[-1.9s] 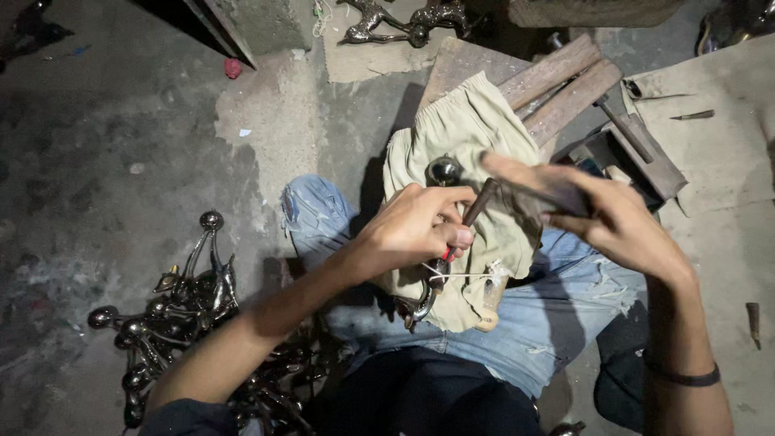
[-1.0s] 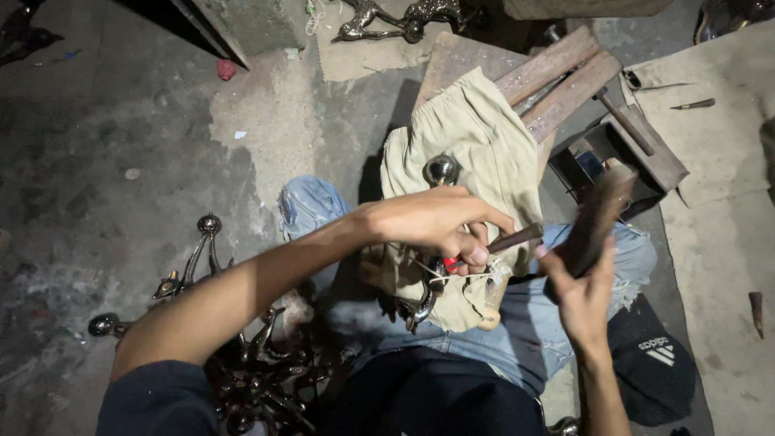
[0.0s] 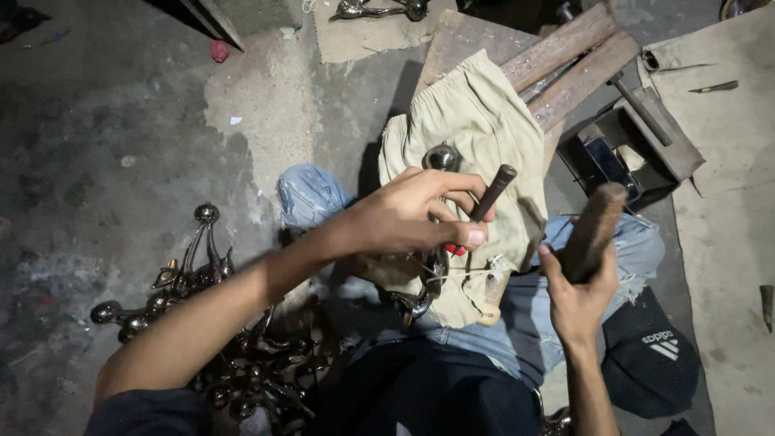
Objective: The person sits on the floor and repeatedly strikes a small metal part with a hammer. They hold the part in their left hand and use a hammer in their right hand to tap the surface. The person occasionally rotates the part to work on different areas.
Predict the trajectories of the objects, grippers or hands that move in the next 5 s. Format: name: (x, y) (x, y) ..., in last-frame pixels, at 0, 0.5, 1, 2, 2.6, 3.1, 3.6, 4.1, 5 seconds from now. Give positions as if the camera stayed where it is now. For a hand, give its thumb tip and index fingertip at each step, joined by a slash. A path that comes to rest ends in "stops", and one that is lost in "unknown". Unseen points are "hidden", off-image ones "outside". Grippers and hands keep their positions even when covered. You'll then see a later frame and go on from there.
dark metal chisel with red band: (482, 208) (465, 214) (477, 222) (487, 224) (497, 244) (497, 251) (503, 268) (498, 250) (460, 206)
flat wooden mallet stick: (590, 237) (587, 173) (573, 173) (579, 214) (590, 249) (579, 263) (580, 274) (567, 259) (596, 203)
left hand: (485, 240)/(491, 215) (473, 243)/(473, 192) (473, 247)/(480, 198) (480, 250)/(491, 216) (477, 260)/(502, 238) (481, 267)/(510, 252) (485, 277)/(517, 275) (484, 262)/(517, 246) (465, 231)/(465, 193)
right hand: (546, 248)/(578, 226) (557, 193)/(580, 154) (551, 209)/(563, 155) (545, 247)/(562, 211) (545, 272)/(583, 227) (532, 275)/(569, 249) (533, 275)/(559, 266) (522, 267)/(554, 239) (551, 217)/(569, 193)

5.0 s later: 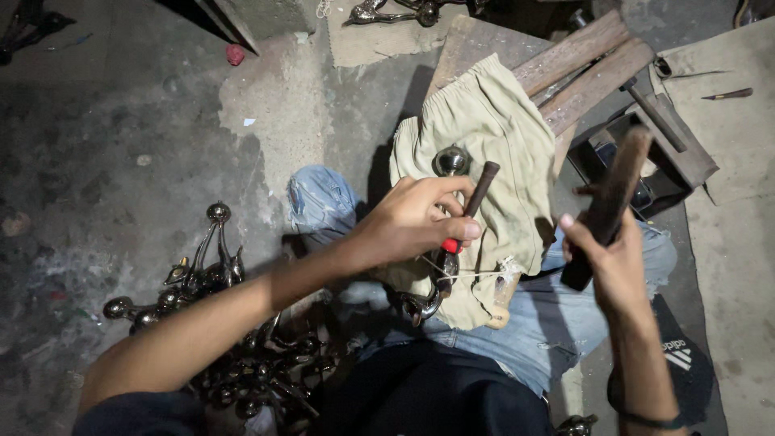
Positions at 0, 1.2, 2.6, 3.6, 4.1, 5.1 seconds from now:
dark metal chisel with red band: (472, 206) (485, 213) (509, 253) (479, 209) (478, 201) (505, 238)
flat wooden mallet stick: (609, 206) (574, 176) (564, 276) (577, 138) (594, 192) (603, 263)
left hand: (477, 231)/(476, 193) (480, 235)/(486, 198) (491, 263)/(509, 261) (478, 230)/(489, 201) (478, 224)/(482, 201) (495, 255)/(500, 254)
right hand: (562, 220)/(581, 196) (564, 212)/(554, 188) (525, 284)/(558, 261) (547, 174)/(568, 120) (557, 226)/(578, 196) (557, 260)/(579, 241)

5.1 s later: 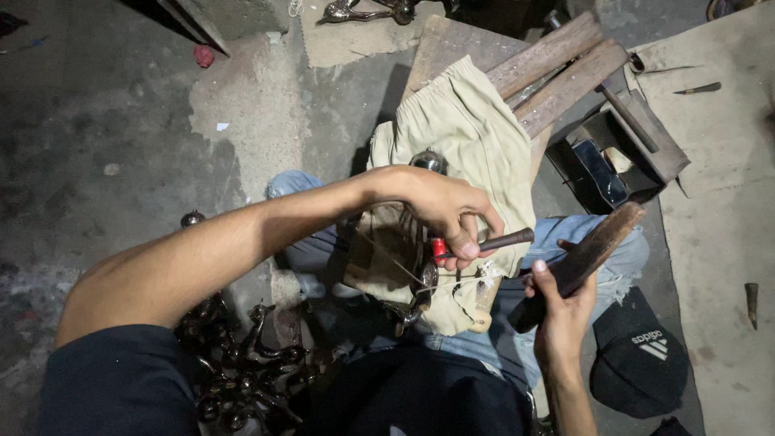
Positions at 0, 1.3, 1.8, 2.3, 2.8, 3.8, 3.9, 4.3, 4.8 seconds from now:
dark metal chisel with red band: (484, 245) (448, 204) (438, 207) (426, 202) (432, 205) (458, 212) (461, 215) (427, 190) (403, 224)
flat wooden mallet stick: (581, 264) (497, 153) (512, 107) (522, 118) (548, 89) (542, 167) (535, 182) (577, 183) (496, 116)
left hand: (474, 263)/(479, 260) (449, 227)/(451, 205) (446, 227)/(447, 206) (440, 224)/(434, 204) (444, 224)/(436, 197) (458, 233)/(463, 202) (458, 233)/(464, 202) (436, 212)/(439, 189) (420, 240)/(413, 230)
right hand: (536, 262)/(558, 243) (502, 196)/(479, 146) (502, 156)/(499, 94) (493, 155)/(505, 117) (519, 120)/(535, 77) (538, 202)/(518, 162) (565, 225)/(519, 178) (539, 207)/(552, 172) (494, 161)/(501, 101)

